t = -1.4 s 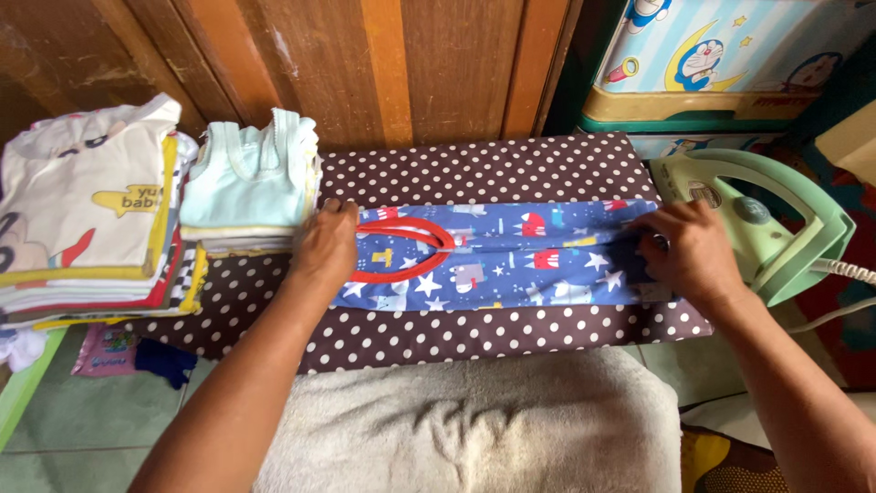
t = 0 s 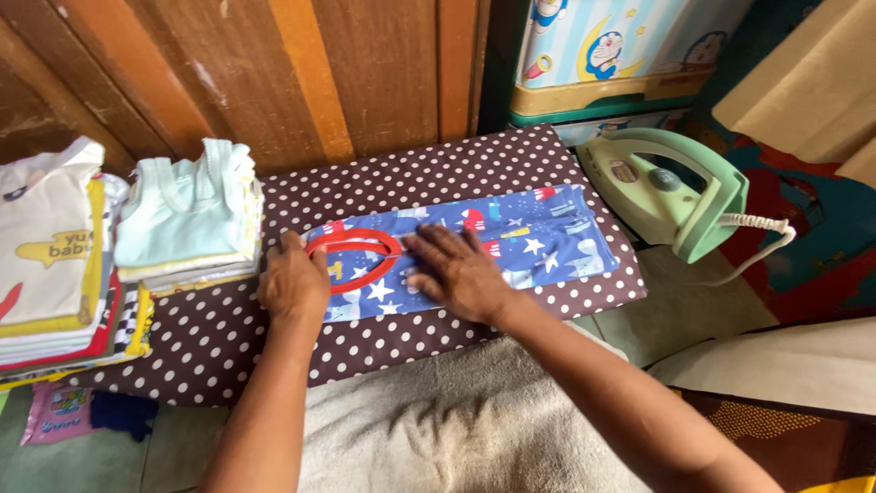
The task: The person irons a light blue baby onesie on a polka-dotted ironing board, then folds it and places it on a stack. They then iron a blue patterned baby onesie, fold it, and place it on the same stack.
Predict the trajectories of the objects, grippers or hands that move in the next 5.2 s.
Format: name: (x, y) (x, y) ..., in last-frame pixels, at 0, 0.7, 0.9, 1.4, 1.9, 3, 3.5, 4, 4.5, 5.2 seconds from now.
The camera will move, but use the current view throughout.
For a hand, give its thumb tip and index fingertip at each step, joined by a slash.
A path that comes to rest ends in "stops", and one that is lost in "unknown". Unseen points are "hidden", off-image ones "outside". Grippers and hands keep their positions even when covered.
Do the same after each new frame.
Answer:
blue patterned baby onesie with red trim: (458, 253) (461, 247) (457, 249) (419, 267) (407, 265) (427, 257) (416, 267) (371, 297) (369, 298) (347, 304)
green electric iron: (664, 189) (668, 189) (668, 167) (480, 245) (476, 268) (619, 233) (510, 240) (394, 248) (389, 251) (379, 246)
left hand: (324, 250)/(296, 245) (468, 265)/(449, 222) (462, 259)/(438, 218) (410, 260)/(385, 226) (408, 260)/(382, 226) (411, 258)/(393, 224) (359, 273)/(333, 239) (300, 283)/(278, 262) (307, 251)/(284, 239) (283, 279)/(270, 282)
right hand: (412, 280)/(413, 232) (661, 161)/(665, 119) (662, 136)/(663, 85) (471, 211)/(451, 169) (473, 239)/(454, 196) (618, 195)/(613, 159) (509, 211)/(489, 168) (390, 230)/(360, 192) (383, 225)/(364, 194) (368, 225)/(343, 195)

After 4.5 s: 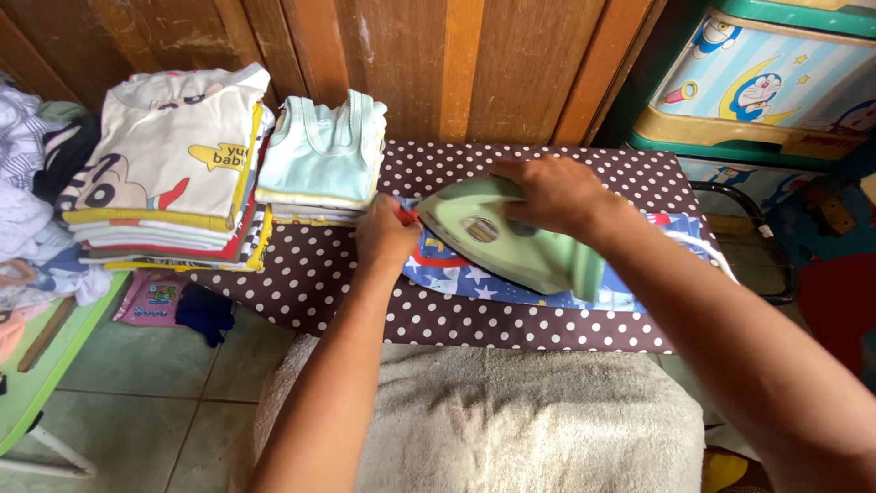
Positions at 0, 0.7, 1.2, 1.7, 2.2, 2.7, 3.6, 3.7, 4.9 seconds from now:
blue patterned baby onesie with red trim: (479, 278) (472, 278) (472, 278) (472, 278) (500, 262) (535, 266) (551, 257) (555, 258) (544, 256)
green electric iron: (509, 240) (504, 231) (523, 256) (499, 282) (628, 282) (648, 262) (851, 266) (846, 271) (721, 247)
left hand: (414, 220)/(397, 203) (396, 239)/(381, 239) (391, 249)/(371, 259) (386, 252)/(367, 264) (460, 241)/(455, 237) (508, 243)/(494, 217) (655, 258)/(660, 245) (664, 249)/(667, 247) (619, 249)/(601, 212)
right hand: (509, 213)/(495, 179) (498, 210)/(478, 175) (525, 228)/(511, 196) (503, 275)/(471, 238) (612, 255)/(591, 218) (648, 233)/(635, 196) (852, 232)/(864, 183) (844, 237)/(852, 190) (722, 220)/(709, 183)

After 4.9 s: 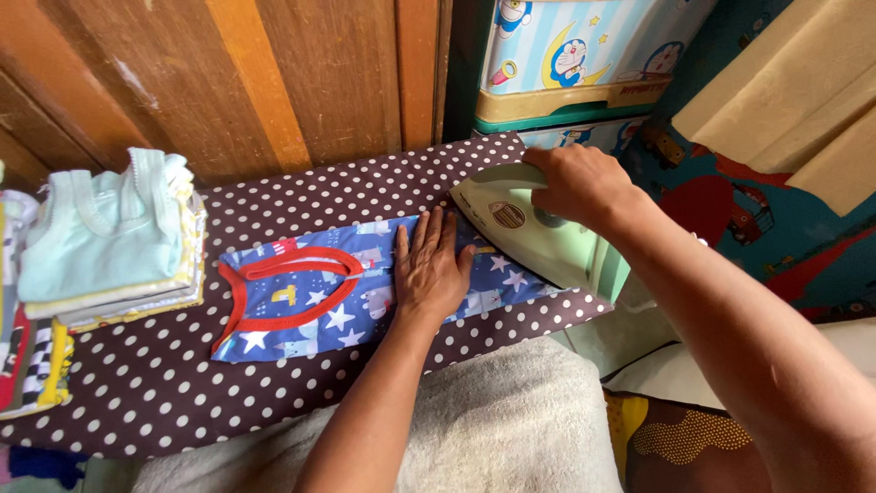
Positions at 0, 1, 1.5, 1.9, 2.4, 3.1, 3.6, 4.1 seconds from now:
blue patterned baby onesie with red trim: (390, 281) (387, 282) (390, 278) (403, 273) (417, 273) (493, 247) (487, 249) (458, 233)
green electric iron: (543, 229) (604, 239) (616, 212) (629, 209) stops
left hand: (471, 246)/(447, 212) (464, 246)/(444, 215) (462, 244)/(443, 212) (384, 260)/(370, 231) (244, 265)/(253, 252) (528, 155)/(522, 147) (443, 208)/(432, 201) (384, 246)/(369, 259)
right hand: (545, 197)/(527, 163) (605, 204)/(599, 173) (611, 182)/(621, 153) (536, 184)/(543, 145) (239, 365)/(236, 330) (562, 262)/(557, 256) (551, 260)/(569, 260) (600, 172)/(604, 143)

